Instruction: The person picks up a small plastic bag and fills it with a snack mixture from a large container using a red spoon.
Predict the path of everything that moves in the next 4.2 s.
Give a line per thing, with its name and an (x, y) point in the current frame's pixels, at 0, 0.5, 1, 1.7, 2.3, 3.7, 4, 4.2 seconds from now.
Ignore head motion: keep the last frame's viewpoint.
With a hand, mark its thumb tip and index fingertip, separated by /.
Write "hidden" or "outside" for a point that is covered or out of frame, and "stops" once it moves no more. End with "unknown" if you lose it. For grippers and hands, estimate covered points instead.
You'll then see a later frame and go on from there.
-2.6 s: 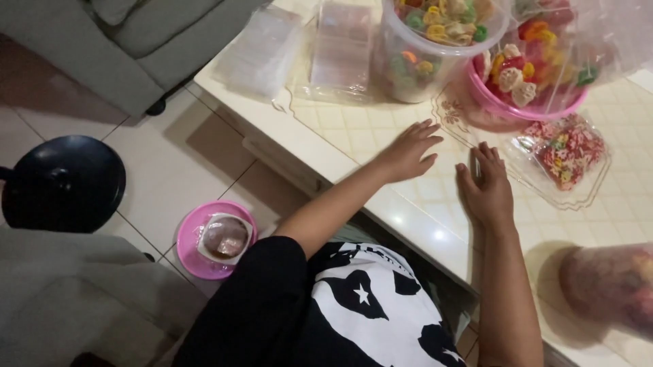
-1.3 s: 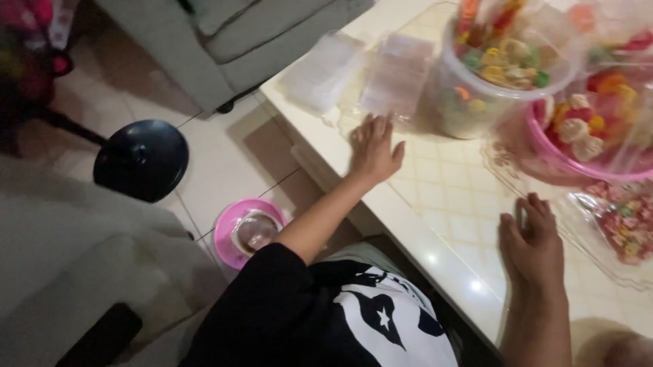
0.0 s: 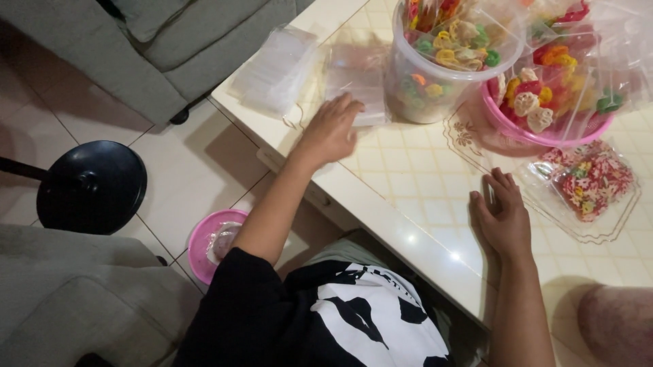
small clear plastic bag: hidden hidden hidden (388, 224) (427, 257) (519, 237) (506, 238) (503, 242)
shiny pack of clear zip bags: (355, 85) (356, 98) (365, 115) (365, 131) (372, 122) (430, 153) stops
left hand: (353, 132)/(363, 110) (343, 135)/(349, 134) (376, 161)/(376, 167) (398, 155)/(394, 124) (401, 168)/(418, 149) (548, 278)/(562, 244) (551, 271)/(553, 247) (570, 259)/(533, 251)
right hand: (476, 196)/(484, 177) (474, 196)/(487, 177) (444, 194)/(449, 168) (413, 221)/(399, 206) (446, 251)/(445, 234) (591, 256)/(567, 239) (557, 253)/(551, 246) (530, 258)/(530, 257)

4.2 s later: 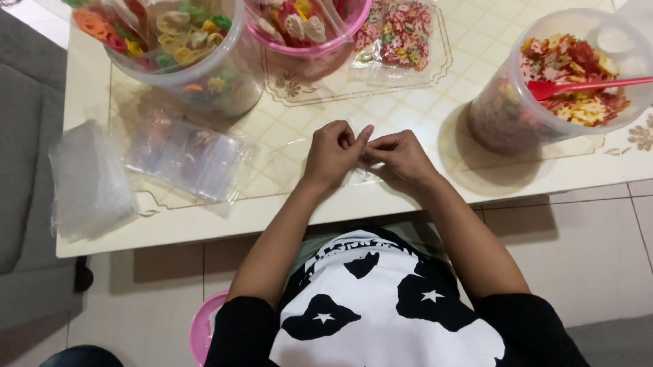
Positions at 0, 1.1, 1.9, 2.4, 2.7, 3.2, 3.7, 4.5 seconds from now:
small clear plastic bag: (332, 160) (313, 158) (313, 159) (314, 159) (313, 159) (314, 164) (310, 164) (288, 163)
left hand: (373, 132)/(352, 148) (353, 130)/(352, 145) (360, 139)/(360, 148) (358, 142)/(357, 149) (357, 143)/(357, 150) (360, 149)/(359, 151) (353, 152)/(352, 153) (328, 167)/(332, 150)
right hand: (360, 151)/(360, 150) (349, 149)/(348, 153) (350, 151)/(350, 154) (352, 152)/(350, 154) (352, 153)/(351, 155) (354, 155)/(353, 154) (349, 161)/(351, 157) (323, 180)/(328, 176)

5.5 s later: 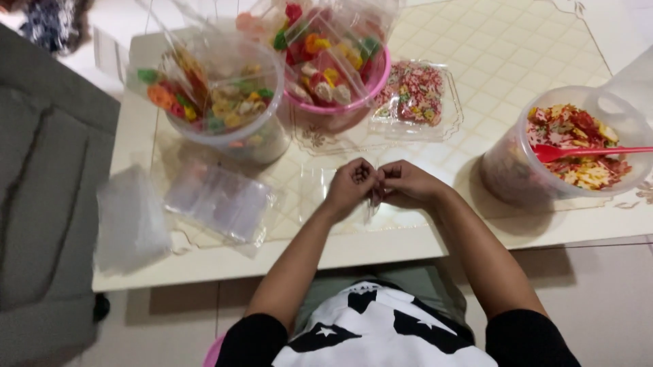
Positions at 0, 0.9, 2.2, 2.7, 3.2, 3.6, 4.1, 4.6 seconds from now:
small clear plastic bag: (337, 196) (347, 157) (348, 154) stops
right hand: (370, 190)/(375, 189) (376, 174)/(372, 178) (377, 173)/(372, 178) (378, 172)/(373, 180) (377, 172)/(374, 180) (376, 170)/(376, 181) (382, 169)/(386, 179) (381, 174)/(383, 185)

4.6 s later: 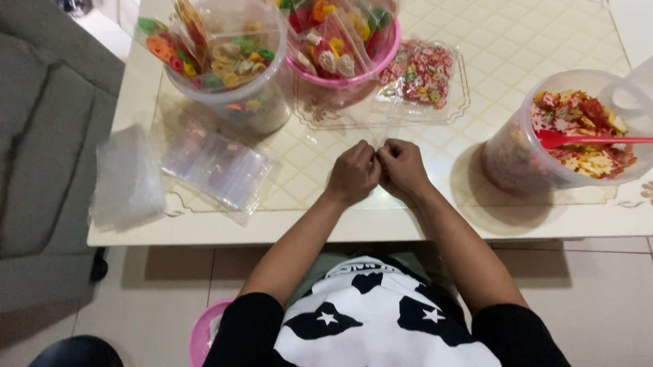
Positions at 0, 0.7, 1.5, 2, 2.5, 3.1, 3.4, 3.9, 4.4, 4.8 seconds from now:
small clear plastic bag: (349, 133) (354, 132) (353, 131) (354, 133) (354, 132) (353, 133) (353, 132) (348, 136) (349, 131) (336, 142)

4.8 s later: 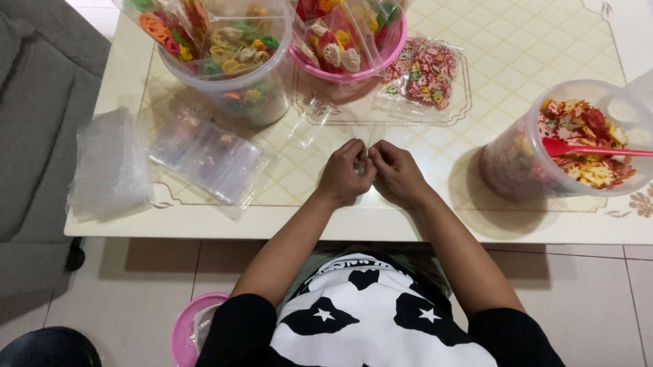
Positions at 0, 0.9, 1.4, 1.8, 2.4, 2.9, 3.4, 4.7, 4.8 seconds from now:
small clear plastic bag: (333, 140) (331, 149) (342, 138) (331, 163) (329, 164) (327, 163) (328, 166) (323, 161) (322, 164)
left hand: (371, 161)/(362, 165) (364, 150)/(361, 163) (388, 196)/(365, 114) (382, 198)/(363, 121) (383, 194)/(365, 131) (378, 188)/(361, 123) (373, 192)/(360, 129) (368, 200)/(356, 131) (363, 198)/(357, 132)
right hand: (371, 151)/(369, 160) (374, 157)/(376, 165) (373, 149)/(375, 157) (366, 155)/(386, 144) (371, 162)/(365, 150) (365, 156)/(364, 156) (356, 170)/(355, 170) (353, 173)/(349, 162) (350, 173)/(344, 163)

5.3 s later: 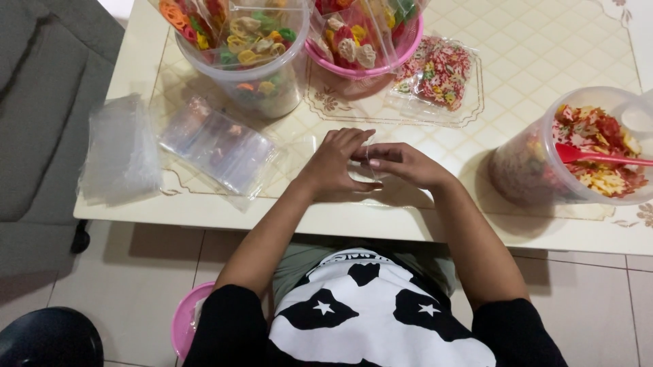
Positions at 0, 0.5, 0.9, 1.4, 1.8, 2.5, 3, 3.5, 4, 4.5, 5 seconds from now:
small clear plastic bag: (335, 161) (337, 165) (338, 168) (345, 164) (344, 166) (332, 153) (337, 149) (342, 148) (343, 147) (340, 147) (336, 146)
large clear tub of loose snack mix: (578, 148) (578, 148) (578, 148) (578, 148) (578, 148) (578, 148) (573, 137) (495, 133) (493, 133) (510, 128) (517, 129)
red plastic spoon: (601, 158) (601, 158) (601, 158) (601, 158) (601, 158) (601, 158) (594, 145) (503, 139) (506, 139) (534, 135) (552, 117)
left hand: (374, 194)/(375, 134) (378, 201)/(382, 146) (378, 207)/(382, 160) (374, 206)/(380, 145) (379, 200)/(385, 148) (363, 168)/(354, 123) (367, 163)/(358, 117) (370, 168)/(357, 119) (371, 169)/(356, 117) (369, 167)/(355, 115) (364, 162)/(345, 111)
right hand: (370, 160)/(354, 156) (364, 180)/(353, 173) (359, 190)/(351, 184) (359, 185)/(349, 161) (367, 180)/(356, 160) unknown

